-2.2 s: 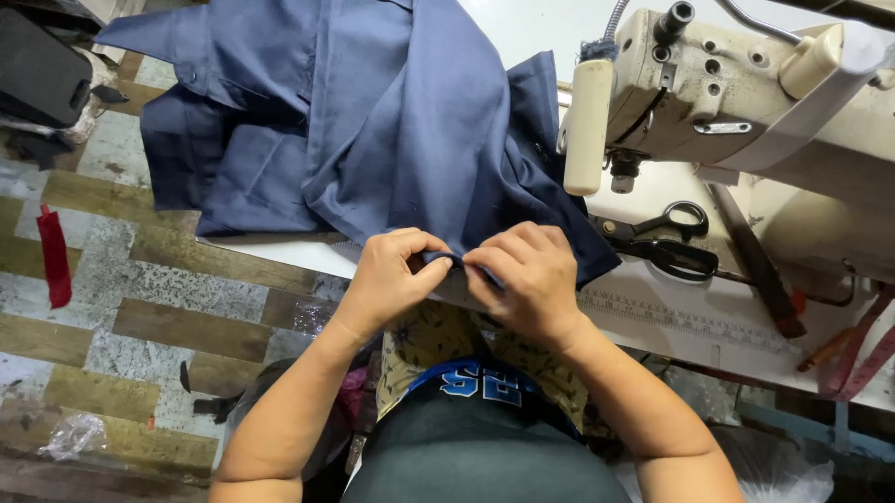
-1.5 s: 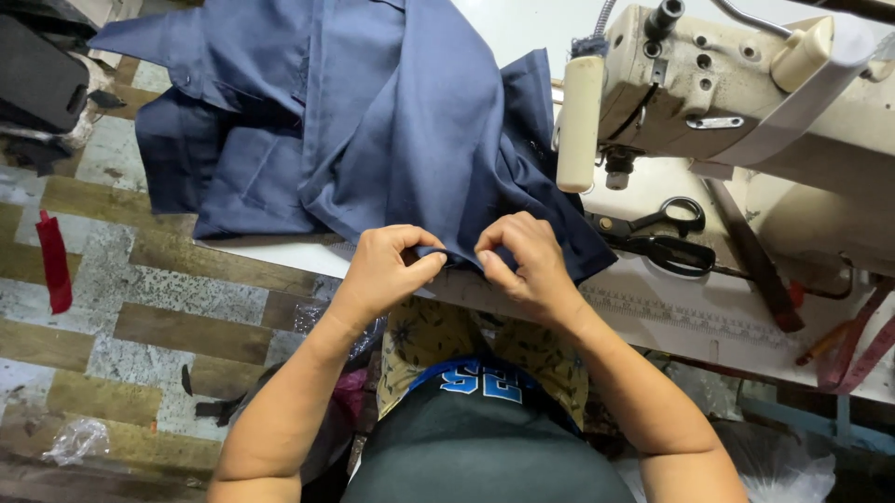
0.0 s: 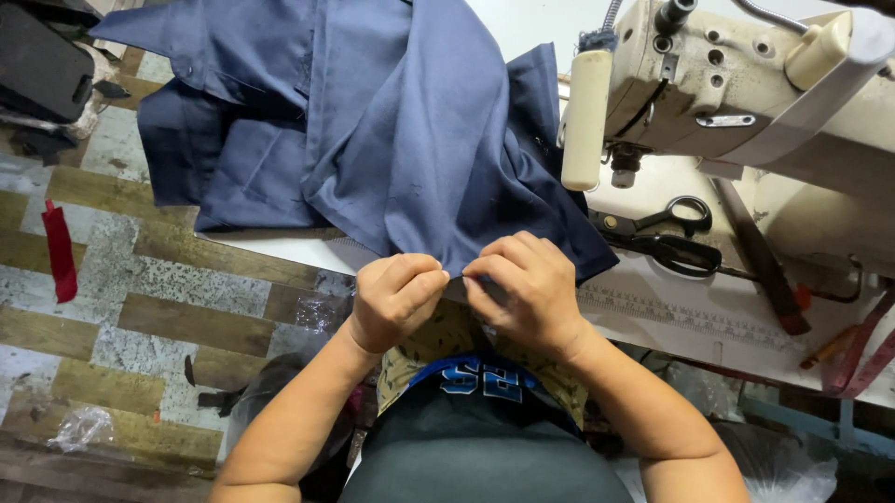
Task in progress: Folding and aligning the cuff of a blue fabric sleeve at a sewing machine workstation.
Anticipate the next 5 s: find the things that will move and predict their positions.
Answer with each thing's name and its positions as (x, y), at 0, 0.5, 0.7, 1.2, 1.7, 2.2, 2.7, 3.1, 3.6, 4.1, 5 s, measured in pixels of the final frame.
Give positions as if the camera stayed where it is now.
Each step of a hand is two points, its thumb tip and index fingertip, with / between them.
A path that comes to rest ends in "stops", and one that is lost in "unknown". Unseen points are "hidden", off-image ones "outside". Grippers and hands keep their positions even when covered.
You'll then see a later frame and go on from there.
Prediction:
left hand: (443, 265)/(442, 281) (445, 280)/(449, 278) (425, 270)/(429, 275) (439, 277)/(439, 282) (434, 262)/(440, 271) (451, 274)/(457, 263) (457, 282)/(466, 263) (459, 279)/(467, 264) (437, 258)/(439, 253) (445, 286)/(450, 294) (448, 280)/(446, 293)
right hand: (468, 272)/(472, 274) (467, 270)/(474, 274) (490, 268)/(499, 271) (454, 272)/(469, 279) (467, 295)/(478, 267) (499, 267)/(496, 258) (466, 261)/(470, 260) (491, 258)/(485, 261) (481, 288)/(485, 258) (487, 291)/(481, 290) (486, 291)/(487, 292)

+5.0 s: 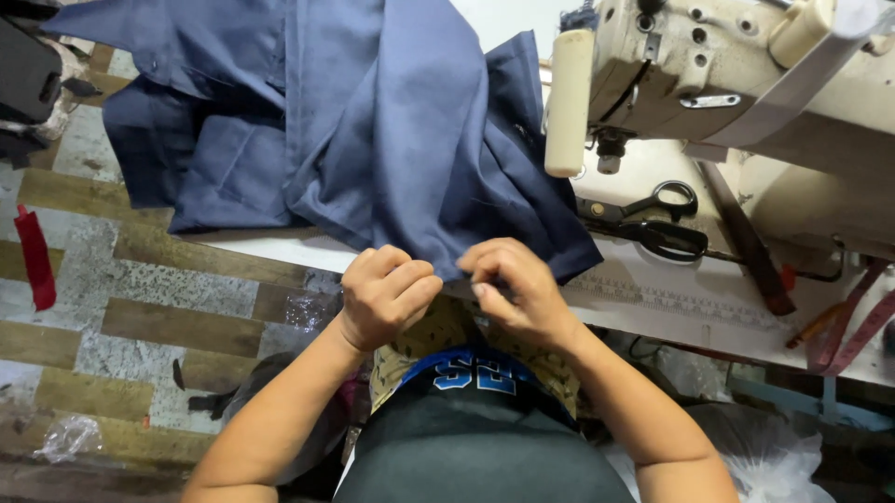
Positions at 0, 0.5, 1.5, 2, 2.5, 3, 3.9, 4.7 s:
left hand: (433, 273)/(432, 286) (418, 257)/(416, 275) (459, 283)/(464, 275) (457, 271)/(459, 274) (461, 283)/(467, 271) (458, 281)/(464, 268) (462, 277)/(467, 269) (461, 272)/(469, 264)
right hand: (473, 283)/(474, 283) (469, 287)/(471, 265) (484, 263)/(481, 267) (473, 271)/(475, 272) (471, 267)/(475, 265) (473, 269)/(475, 266) (492, 274)/(493, 271) (490, 272)/(483, 271)

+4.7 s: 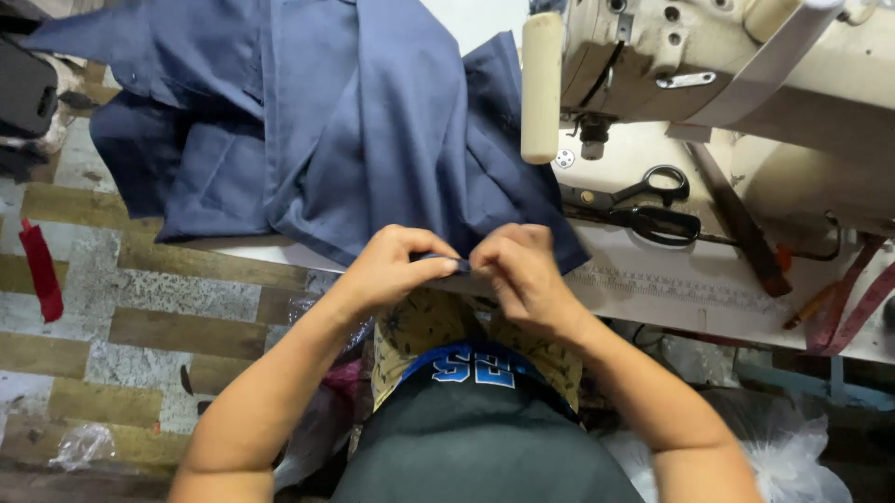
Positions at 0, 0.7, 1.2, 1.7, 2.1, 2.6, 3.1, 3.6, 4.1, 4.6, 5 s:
left hand: (453, 269)/(461, 261) (440, 265)/(448, 276) (457, 276)/(448, 292) (457, 271)/(448, 301) (442, 266)/(434, 297) (452, 273)/(446, 300) (432, 255)/(429, 282) (466, 288)/(470, 276) (468, 287)/(477, 273) (465, 296)/(476, 278) (473, 290)/(485, 276)
right hand: (481, 268)/(474, 267) (488, 279)/(485, 285) (469, 283)/(467, 280) (481, 290)/(484, 293) (516, 273)/(508, 275) (484, 292)/(482, 296) (489, 314)/(500, 279) (506, 271)/(503, 256) (483, 262)/(484, 266) (499, 265)/(497, 270) (485, 274)/(489, 273)

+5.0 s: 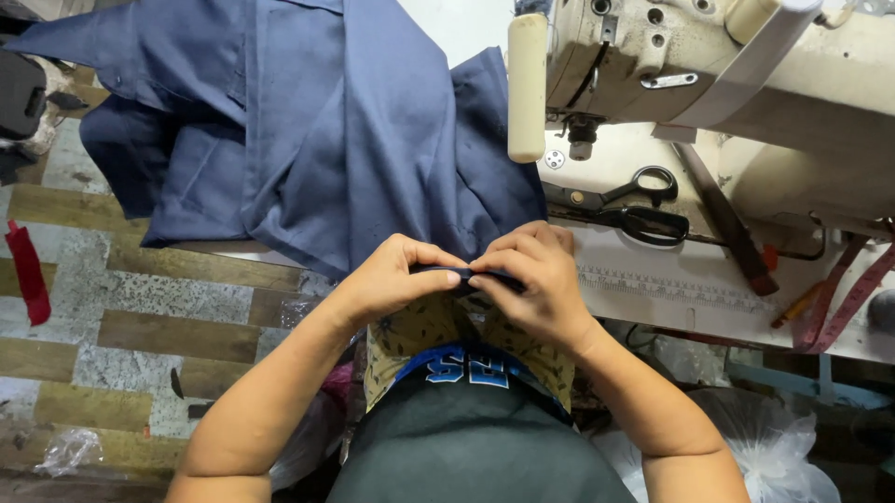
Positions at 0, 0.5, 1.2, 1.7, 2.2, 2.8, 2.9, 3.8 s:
left hand: (461, 285)/(472, 272) (455, 275)/(465, 268) (458, 274)/(451, 282) (459, 290)/(457, 302) (464, 284)/(450, 308) (453, 279)/(440, 307) (458, 282)/(443, 305) (427, 257)/(421, 282)
right hand: (472, 270)/(476, 269) (480, 268)/(475, 278) (495, 280)/(488, 288) (492, 299)/(494, 297) (478, 295)/(478, 295) (486, 311)/(495, 274) (480, 297)/(485, 293) (483, 292)/(496, 275)

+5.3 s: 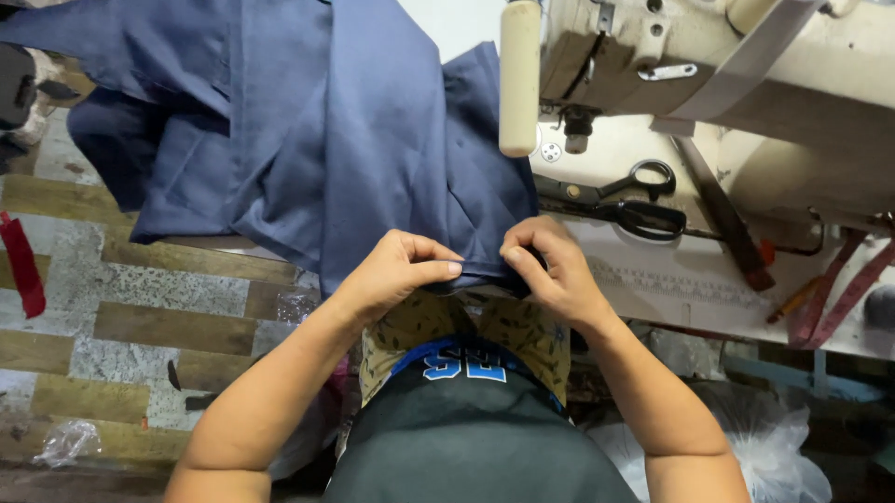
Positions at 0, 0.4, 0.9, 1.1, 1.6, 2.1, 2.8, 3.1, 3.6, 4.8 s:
left hand: (460, 274)/(465, 262) (466, 279)/(471, 267) (463, 290)/(468, 271) (466, 293)/(471, 274) (465, 291)/(469, 272) (457, 291)/(459, 272) (455, 289)/(463, 272) (468, 298)/(472, 276) (469, 275)/(474, 276) (456, 274)/(449, 293)
right hand: (513, 246)/(505, 256) (472, 263)/(477, 263) (482, 264)/(487, 262) (474, 263)/(475, 266) (473, 268)/(473, 262) (558, 230)/(553, 232) (543, 233)/(528, 244) (476, 268)/(480, 270) (485, 279)/(485, 287) (481, 275)/(479, 279)

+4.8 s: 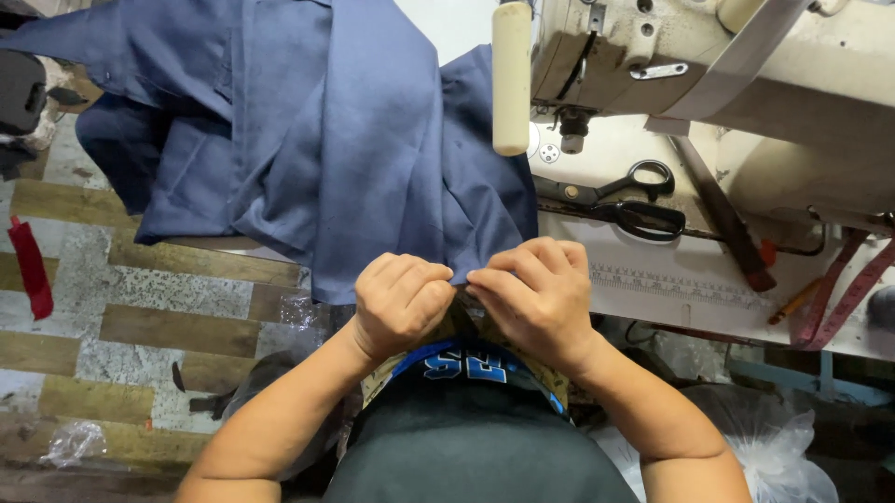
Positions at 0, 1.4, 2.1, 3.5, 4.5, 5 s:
left hand: (452, 273)/(445, 292) (452, 274)/(452, 290) (439, 256)/(446, 261) (448, 261)/(455, 261) (438, 265)/(446, 258) (445, 279)/(455, 270)
right hand: (477, 274)/(475, 279) (461, 289)/(467, 285) (493, 284)/(491, 264) (490, 289)/(509, 271) (473, 272)/(467, 271) (463, 264)/(470, 272)

